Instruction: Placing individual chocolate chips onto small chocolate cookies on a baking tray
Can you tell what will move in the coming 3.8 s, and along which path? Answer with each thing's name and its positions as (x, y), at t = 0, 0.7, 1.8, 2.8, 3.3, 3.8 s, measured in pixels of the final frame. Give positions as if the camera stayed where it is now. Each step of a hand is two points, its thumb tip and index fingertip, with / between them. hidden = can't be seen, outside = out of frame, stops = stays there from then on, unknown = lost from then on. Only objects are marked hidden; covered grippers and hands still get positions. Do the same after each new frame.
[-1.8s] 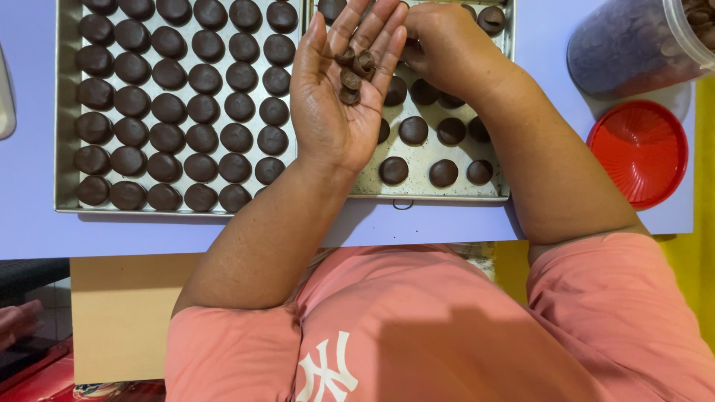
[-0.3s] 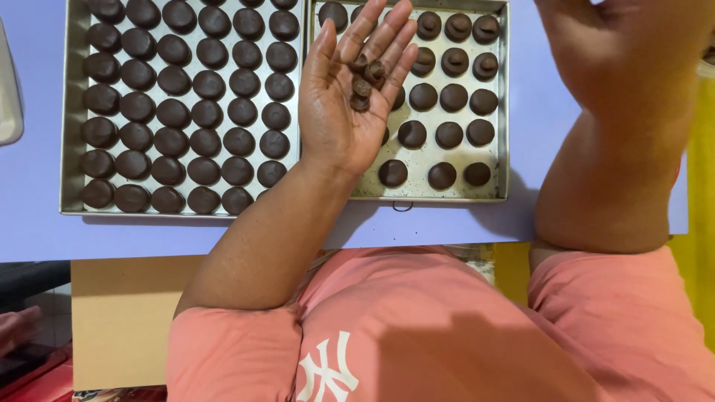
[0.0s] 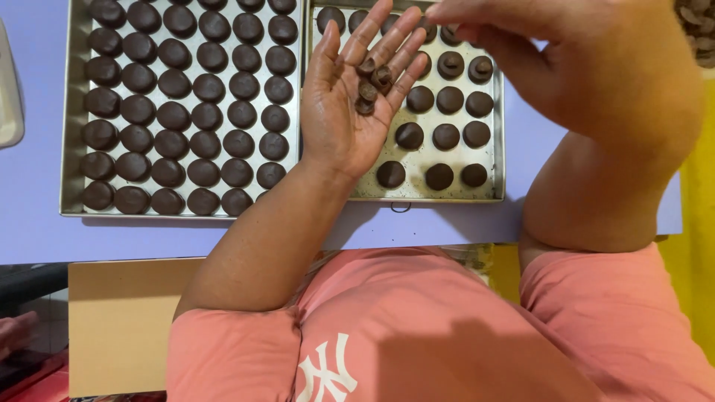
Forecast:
handful of chocolate chips: (372, 85) (370, 94) (341, 82) (346, 82) (346, 83) (356, 84)
left hand: (333, 27)/(389, 5) (335, 28)/(397, 8) (305, 30)/(358, 7) (307, 30)/(357, 5) (308, 29)/(358, 5) (315, 29)/(370, 5)

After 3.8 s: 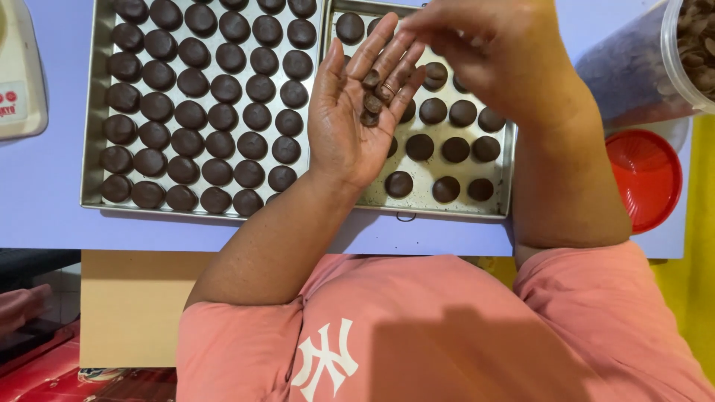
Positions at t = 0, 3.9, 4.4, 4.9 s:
handful of chocolate chips: (373, 98) (353, 99) (366, 110) (370, 111)
left hand: (338, 44)/(393, 21) (295, 44)/(352, 5) (322, 42)/(381, 12) (332, 43)/(389, 16)
right hand: (424, 19)/(429, 28) (371, 52)/(374, 52) (393, 67)/(381, 58) (401, 50)/(390, 44)

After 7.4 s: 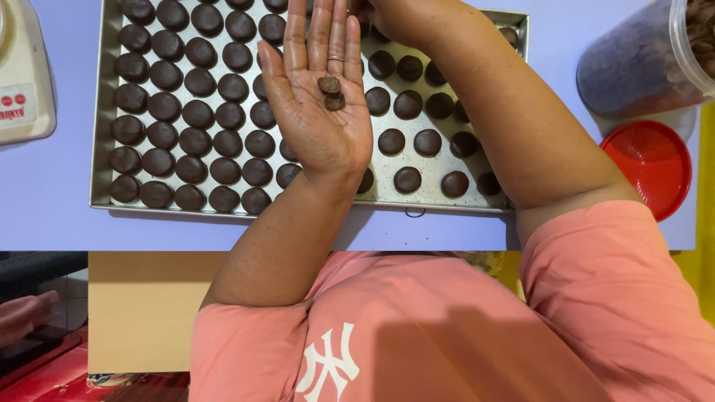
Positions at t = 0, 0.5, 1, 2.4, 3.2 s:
handful of chocolate chips: (331, 92) (331, 92) (367, 96) (340, 76) (350, 78)
left hand: (255, 49)/outside (257, 49)/outside (306, 30)/outside (270, 51)/(317, 9) (280, 49)/(327, 15)

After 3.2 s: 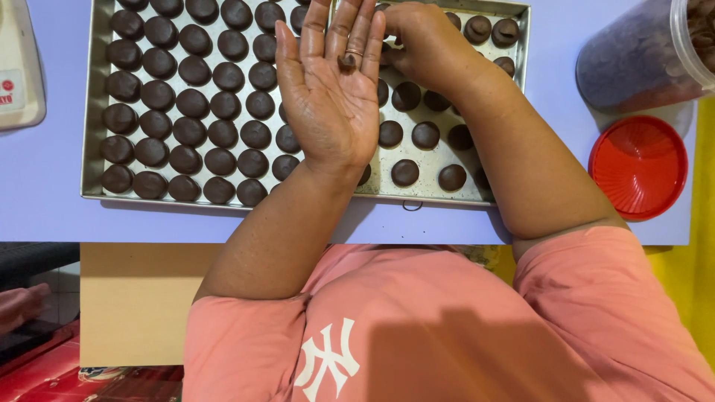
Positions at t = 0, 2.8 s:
left hand: (276, 30)/outside (347, 41)/(359, 26)

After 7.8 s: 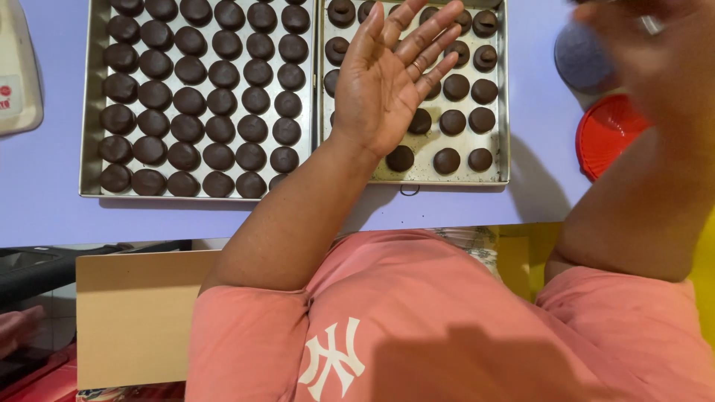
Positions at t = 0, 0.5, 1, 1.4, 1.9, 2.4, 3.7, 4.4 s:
handful of chocolate chips: hidden (394, 71) (392, 72) (384, 70) (379, 66) (379, 65) stops
chocolate chip: hidden hidden hidden hidden (499, 77) (486, 89) (479, 85) hidden
chocolate chip: hidden (401, 96) (401, 99) (396, 95) (394, 93) (393, 93) (394, 90) (439, 58)
left hand: (378, 8)/outside (368, 12)/(413, 4) (366, 15)/(413, 4) (357, 11)/(407, 7) (349, 11)/(394, 2) (349, 10)/(396, 1) (350, 7)/outside (347, 7)/outside

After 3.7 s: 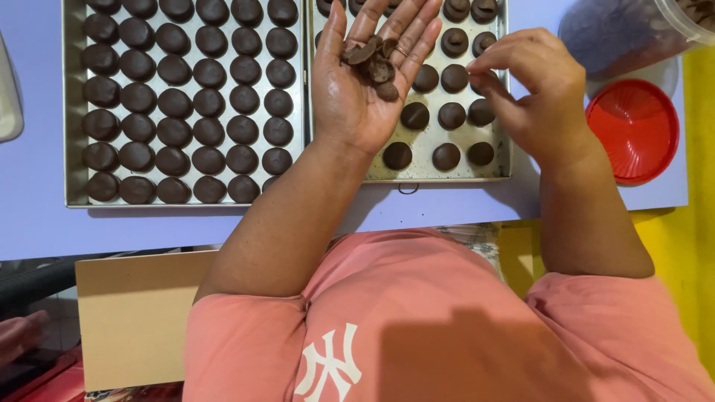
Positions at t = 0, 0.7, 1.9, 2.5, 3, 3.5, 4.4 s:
handful of chocolate chips: (371, 61) (368, 59) (365, 60) (366, 60) (378, 65) (378, 59) (352, 51)
chocolate chip: (387, 92) (433, 58) (454, 76) stops
chocolate chip: hidden hidden hidden hidden hidden (414, 49) (450, 34)
left hand: (336, 3)/outside (333, 4)/outside (326, 10)/outside (327, 6)/outside (343, 5)/outside (345, 6)/outside (309, 8)/outside
right hand: (475, 69)/(472, 68) (431, 63)/(440, 52) (465, 73)/(466, 72) (459, 61)/(462, 58) (405, 37)/(401, 36) (419, 49)/(431, 55) (449, 32)/(456, 27)

